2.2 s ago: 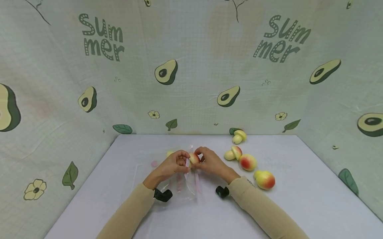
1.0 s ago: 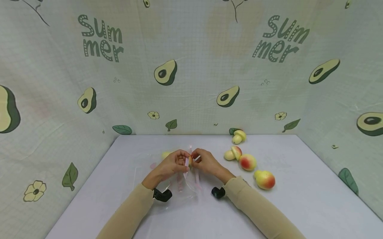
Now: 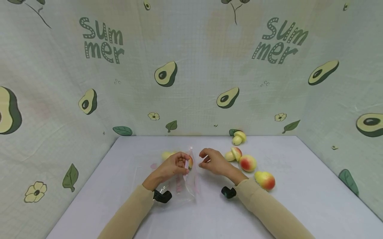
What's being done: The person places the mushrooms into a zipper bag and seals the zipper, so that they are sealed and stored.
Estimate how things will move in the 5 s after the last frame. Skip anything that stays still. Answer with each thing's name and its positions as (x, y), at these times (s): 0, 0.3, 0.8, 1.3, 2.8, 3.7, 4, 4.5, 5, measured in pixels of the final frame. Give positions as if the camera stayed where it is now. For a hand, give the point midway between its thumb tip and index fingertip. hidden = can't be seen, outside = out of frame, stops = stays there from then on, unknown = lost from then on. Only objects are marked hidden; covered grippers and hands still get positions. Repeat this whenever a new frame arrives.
yellow toy mushroom with red cap: (233, 155) (233, 155) (233, 155) (233, 155) (232, 154) (229, 156) (226, 157) (220, 159) (219, 160)
right hand: (200, 163) (207, 160) (217, 153) (225, 149) (234, 153) (230, 156) (226, 157) (220, 159) (220, 161)

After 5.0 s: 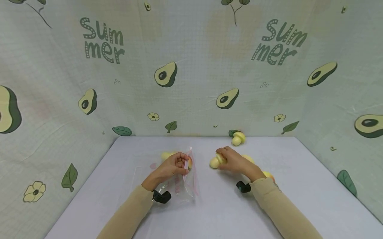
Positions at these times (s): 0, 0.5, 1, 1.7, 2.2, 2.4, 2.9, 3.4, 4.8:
yellow toy mushroom with red cap: (218, 161) (217, 161) (216, 161) (215, 161) (210, 159) (209, 160) (205, 162) (202, 163) (198, 163)
right hand: (219, 161) (220, 162) (217, 164) (216, 162) (212, 161) (211, 161) (206, 165) (204, 166) (199, 165)

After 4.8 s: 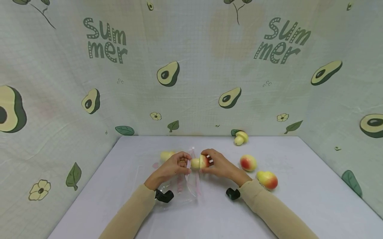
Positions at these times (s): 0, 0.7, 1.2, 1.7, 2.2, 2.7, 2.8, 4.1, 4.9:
yellow toy mushroom with red cap: (168, 157) (167, 157) (164, 157) (164, 157) (163, 157) (162, 157) (161, 157) (157, 158) (155, 158)
yellow toy mushroom with red cap: (200, 163) (199, 160) (197, 160) (195, 161) (195, 161) (193, 160) (193, 161) (189, 162) (185, 162)
right hand: (202, 165) (200, 162) (198, 162) (197, 163) (197, 163) (196, 163) (196, 163) (194, 164) (193, 166)

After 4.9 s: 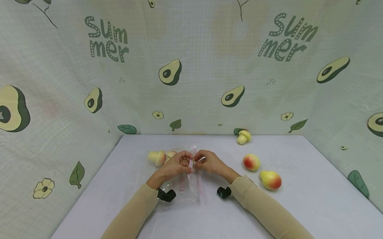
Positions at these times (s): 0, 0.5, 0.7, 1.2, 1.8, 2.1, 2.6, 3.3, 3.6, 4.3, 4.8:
right hand: (195, 166) (201, 164) (205, 164) (216, 163) (229, 164) (238, 166) (253, 170) (268, 175) (271, 178) (271, 182) (265, 181)

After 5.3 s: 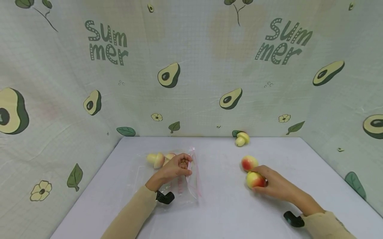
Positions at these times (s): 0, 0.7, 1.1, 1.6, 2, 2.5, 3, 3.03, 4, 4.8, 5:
yellow toy mushroom with red cap: (256, 180) (243, 179) (234, 177) (224, 174) (221, 171) (220, 169) (218, 167) (218, 167) (217, 167) stops
right hand: (254, 182) (243, 180) (236, 178) (229, 176) (224, 173) (223, 171) (221, 168) (221, 168) (219, 169) stops

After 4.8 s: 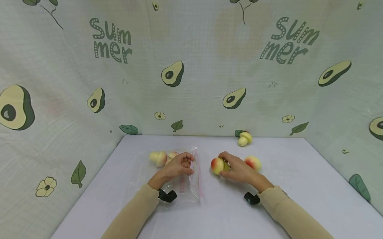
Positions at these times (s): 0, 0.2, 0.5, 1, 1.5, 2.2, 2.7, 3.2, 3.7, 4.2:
yellow toy mushroom with red cap: (220, 166) (218, 166) (214, 166) (209, 169) (204, 173) (201, 177) (200, 177) (200, 177) (198, 177) (195, 177)
right hand: (221, 168) (219, 168) (215, 168) (209, 172) (204, 176) stops

